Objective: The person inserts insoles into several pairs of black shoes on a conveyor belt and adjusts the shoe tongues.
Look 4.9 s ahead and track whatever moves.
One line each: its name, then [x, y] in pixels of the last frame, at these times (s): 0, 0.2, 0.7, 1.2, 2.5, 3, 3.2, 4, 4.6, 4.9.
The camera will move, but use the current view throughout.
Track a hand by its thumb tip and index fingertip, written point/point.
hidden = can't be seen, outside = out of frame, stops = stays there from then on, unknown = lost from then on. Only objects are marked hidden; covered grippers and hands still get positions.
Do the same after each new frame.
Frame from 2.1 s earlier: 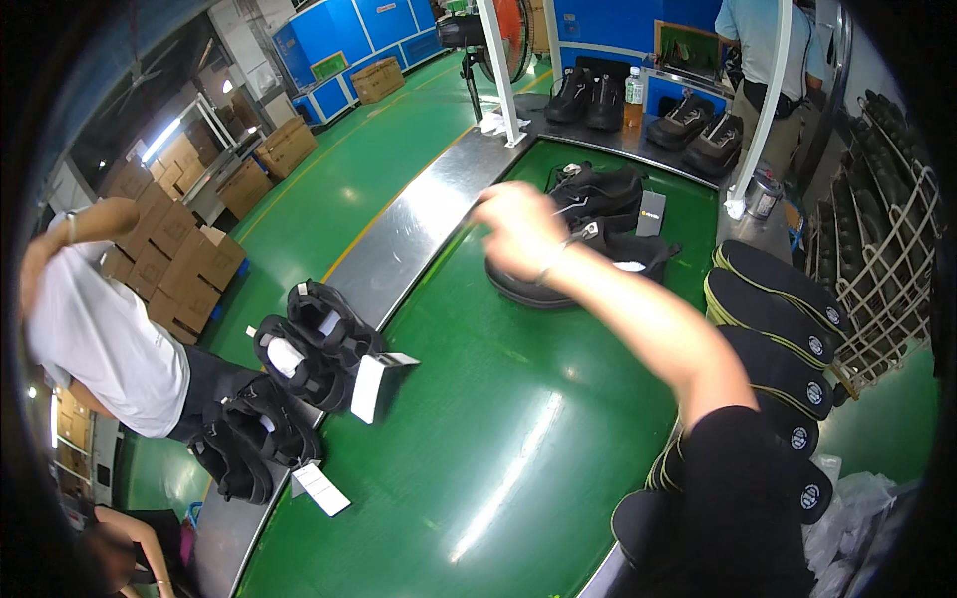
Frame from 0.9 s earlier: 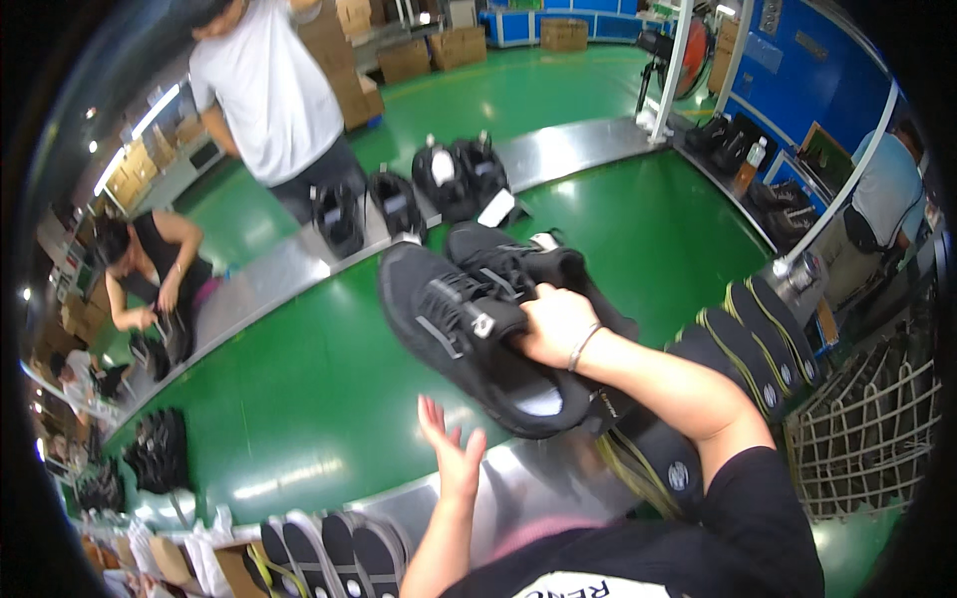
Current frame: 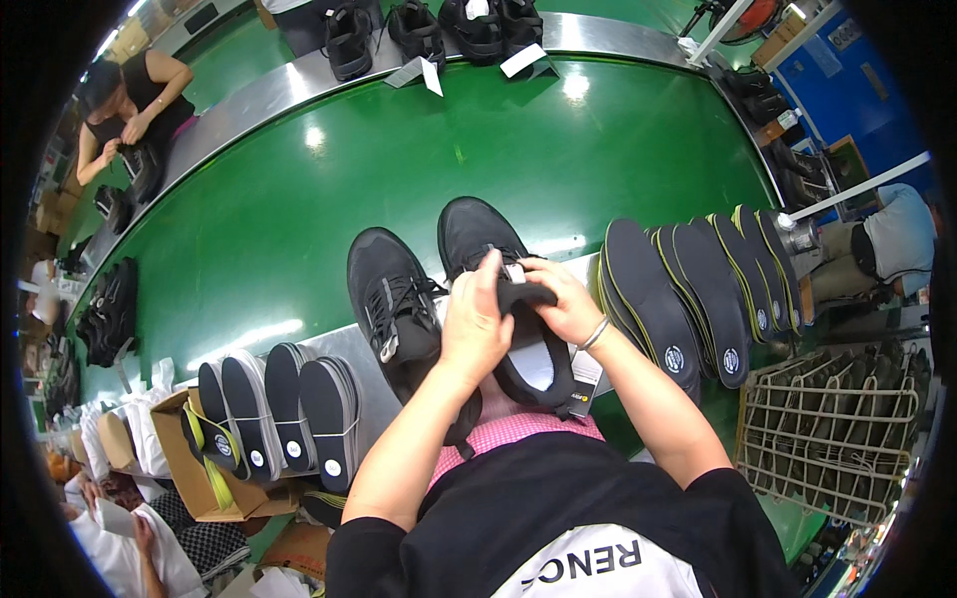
black sneaker: [508, 299] [519, 306] [513, 304] [513, 306] [513, 308] [515, 307] [518, 305] [509, 259] stops
left hand: [504, 314]/[484, 249] [504, 286]/[469, 251] [518, 293]/[486, 257] [521, 291]/[487, 256] [516, 293]/[486, 261] [516, 291]/[486, 261] [517, 291]/[487, 261] [418, 387]/[381, 345] unknown
right hand: [529, 304]/[522, 275] [534, 272]/[526, 276] [536, 276]/[524, 277] [528, 287]/[525, 277] [524, 293]/[521, 280] [526, 288]/[523, 279] [526, 288]/[523, 278] [590, 353]/[594, 317] [761, 286]/[766, 281] [760, 290]/[764, 280]

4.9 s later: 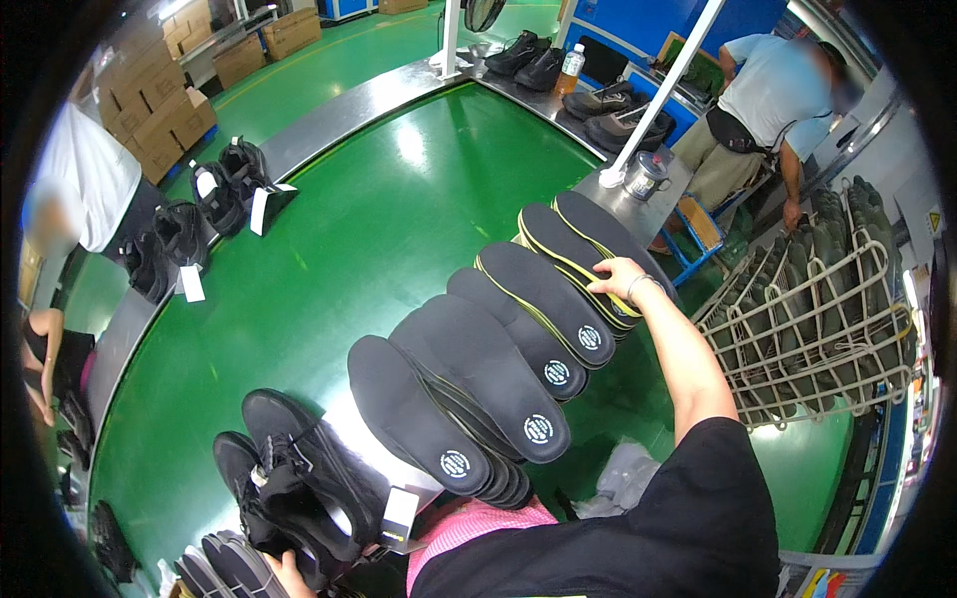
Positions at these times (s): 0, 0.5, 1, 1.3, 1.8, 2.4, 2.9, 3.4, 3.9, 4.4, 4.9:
black insole with yellow-green underside: [571, 257] [377, 453] [288, 561] [270, 573] [266, 573] [255, 583] [250, 584] [224, 553] [310, 583] [303, 548] [283, 548]
right hand: [590, 288]/[595, 270] [484, 460]/[466, 442] [292, 548]/[268, 525] [267, 556]/[246, 534] [263, 557]/[240, 532] [266, 562]/[249, 544] [263, 563]/[237, 539] [288, 591]/[253, 548] [349, 595]/[351, 587] [290, 542]/[289, 527] [313, 570]/[321, 560]

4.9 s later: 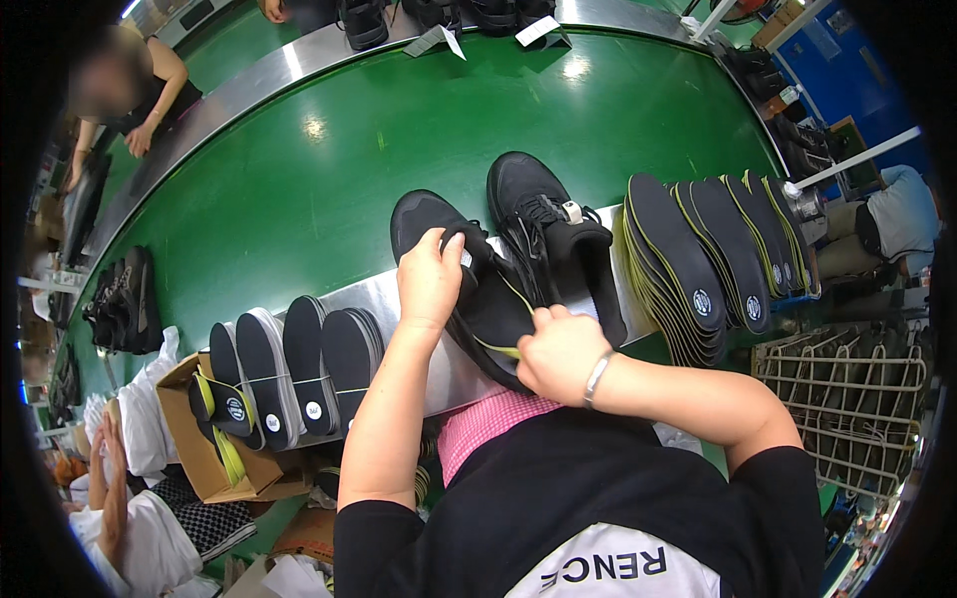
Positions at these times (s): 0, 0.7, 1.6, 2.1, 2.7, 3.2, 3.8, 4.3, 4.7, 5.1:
black sneaker: [461, 284] [463, 286] [444, 287] [437, 269] stops
black insole with yellow-green underside: [505, 321] [493, 315] [469, 314] [473, 318] [478, 323] [478, 323] hidden hidden hidden hidden
black insole with yellow-green underside: [791, 232] [791, 232] [791, 232] [784, 230] [754, 142] [624, 249] [677, 318] [605, 287] [601, 272] [586, 272]
left hand: [460, 234]/[447, 233] [465, 240]/[452, 235] [429, 243]/[418, 221] [515, 295]/[493, 255] [687, 228]/[641, 175] [646, 253]/[622, 224] [577, 220]/[569, 208] [569, 225]/[561, 216] stops
right hand: [527, 363]/[539, 354] [505, 349]/[505, 341] [613, 305]/[606, 277] [785, 263]/[794, 256] [798, 236]/[792, 238] [642, 307]/[637, 280] [647, 312]/[648, 319] [603, 357]/[619, 301] [618, 304]/[626, 302] [594, 299]/[597, 293]

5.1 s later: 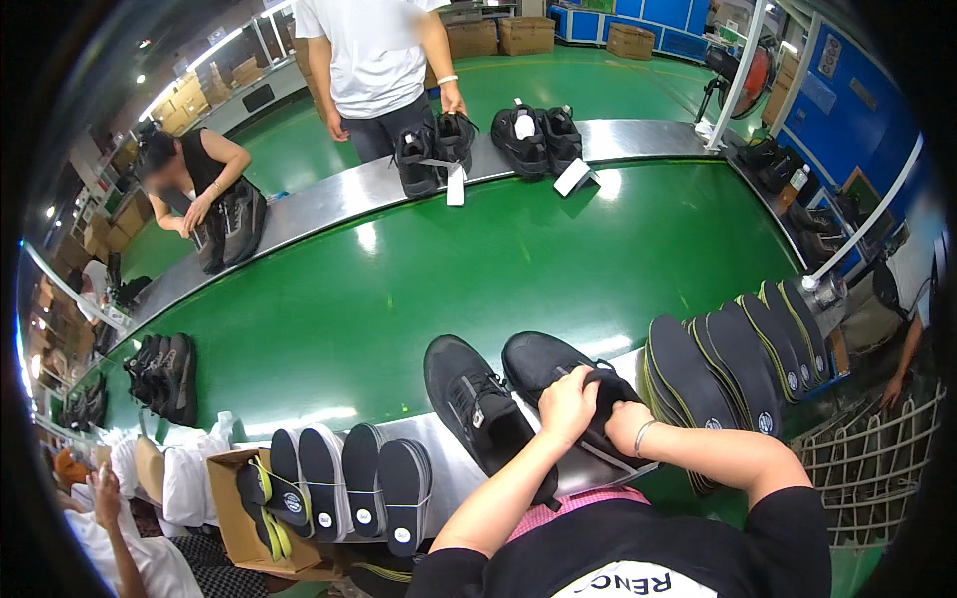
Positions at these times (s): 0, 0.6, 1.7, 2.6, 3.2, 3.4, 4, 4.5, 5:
black sneaker: [478, 411] [478, 411] [484, 411] [339, 306] [313, 332] stops
black sneaker: [576, 398] [574, 398] [591, 394] [395, 294] [361, 299] stops
black insole with yellow-green underside: [610, 411] [610, 415] [620, 440] hidden hidden hidden hidden hidden hidden
left hand: [596, 379]/[588, 371] [595, 379]/[589, 371] [550, 445]/[518, 425] [401, 296]/[376, 279] [583, 429]/[572, 413] [634, 409]/[607, 395] [660, 398]/[629, 394] [655, 384]/[621, 386] [652, 392]/[618, 395]
right hand: [617, 435]/[621, 429] [627, 449]/[626, 442] [644, 422]/[647, 399] [573, 432]/[571, 436] [695, 392]/[703, 374] [726, 411]/[739, 387] [781, 259]/[797, 250] [766, 248]/[774, 237] [759, 241]/[762, 236]

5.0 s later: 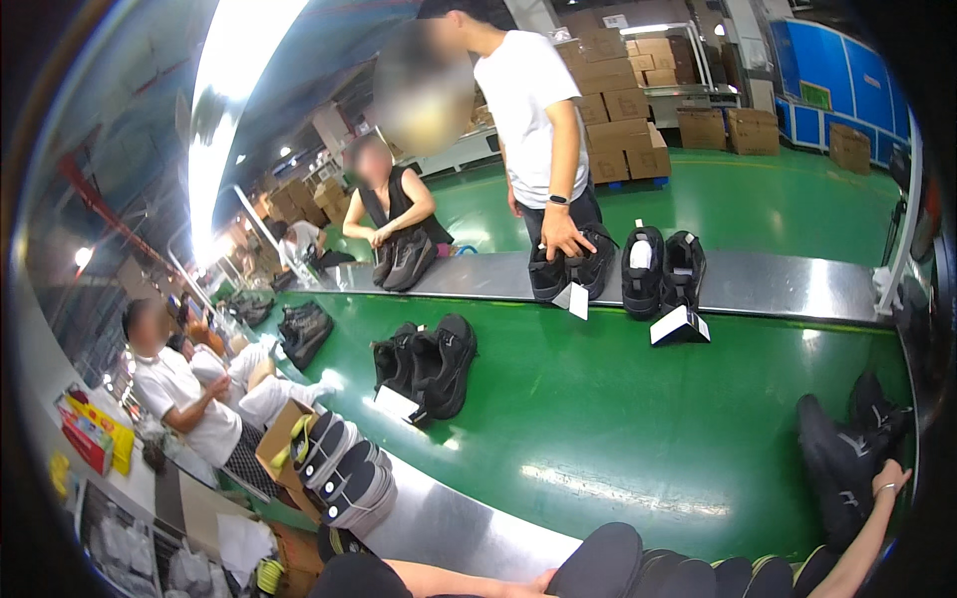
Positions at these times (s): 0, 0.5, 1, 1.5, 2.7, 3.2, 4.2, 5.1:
black sneaker: [837, 466] [779, 450] [567, 403] [419, 513] [436, 508] [442, 509] [458, 516] [469, 505]
black sneaker: [876, 419] [842, 409] [661, 331] [462, 517] [464, 521] [464, 521] [464, 521] [502, 530]
left hand: [581, 588]/[572, 567] [599, 586]/[591, 560] [515, 580]/[501, 509] [427, 549]/[422, 510] [442, 504]/[463, 483] [444, 504]/[464, 482] [440, 506]/[462, 482] [476, 545]/[485, 515]
right hand: [878, 472]/[887, 463] [853, 450]/[860, 440] [707, 457]/[719, 434] [443, 559]/[466, 571] [444, 503]/[458, 497] [441, 507]/[457, 494] [443, 508]/[459, 494] [507, 560]/[519, 526]

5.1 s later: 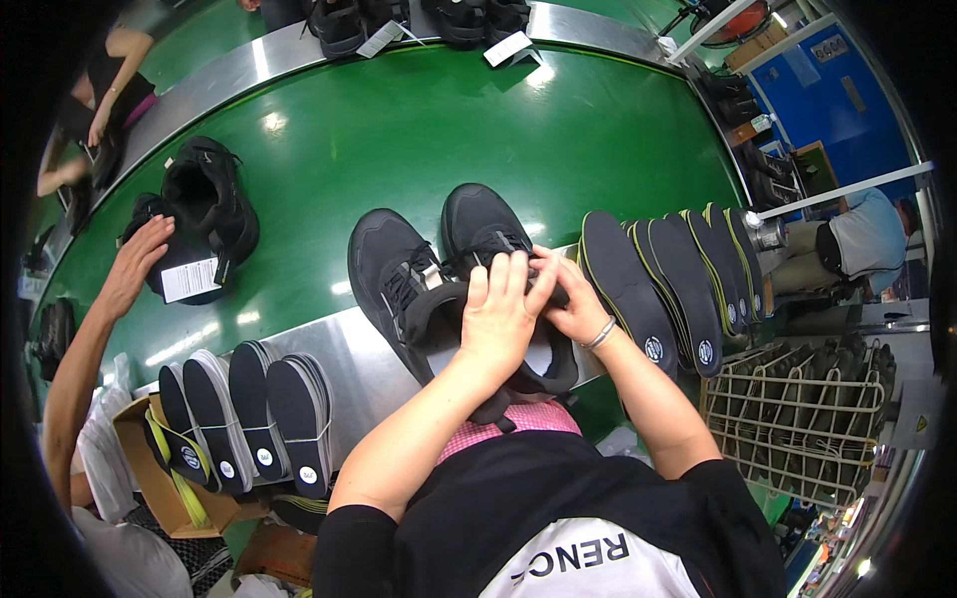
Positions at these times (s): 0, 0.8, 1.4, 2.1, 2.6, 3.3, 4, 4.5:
black sneaker: [508, 284] [510, 300] [510, 299] [541, 310] [547, 316] stops
left hand: [525, 310]/[540, 255] [510, 280]/[501, 236] [518, 280]/[507, 239] [558, 294]/[551, 259] [565, 305]/[557, 273] stops
right hand: [541, 307]/[537, 259] [532, 264]/[518, 259] [528, 279]/[518, 260] [573, 281]/[565, 274] [580, 299]/[570, 285] stops

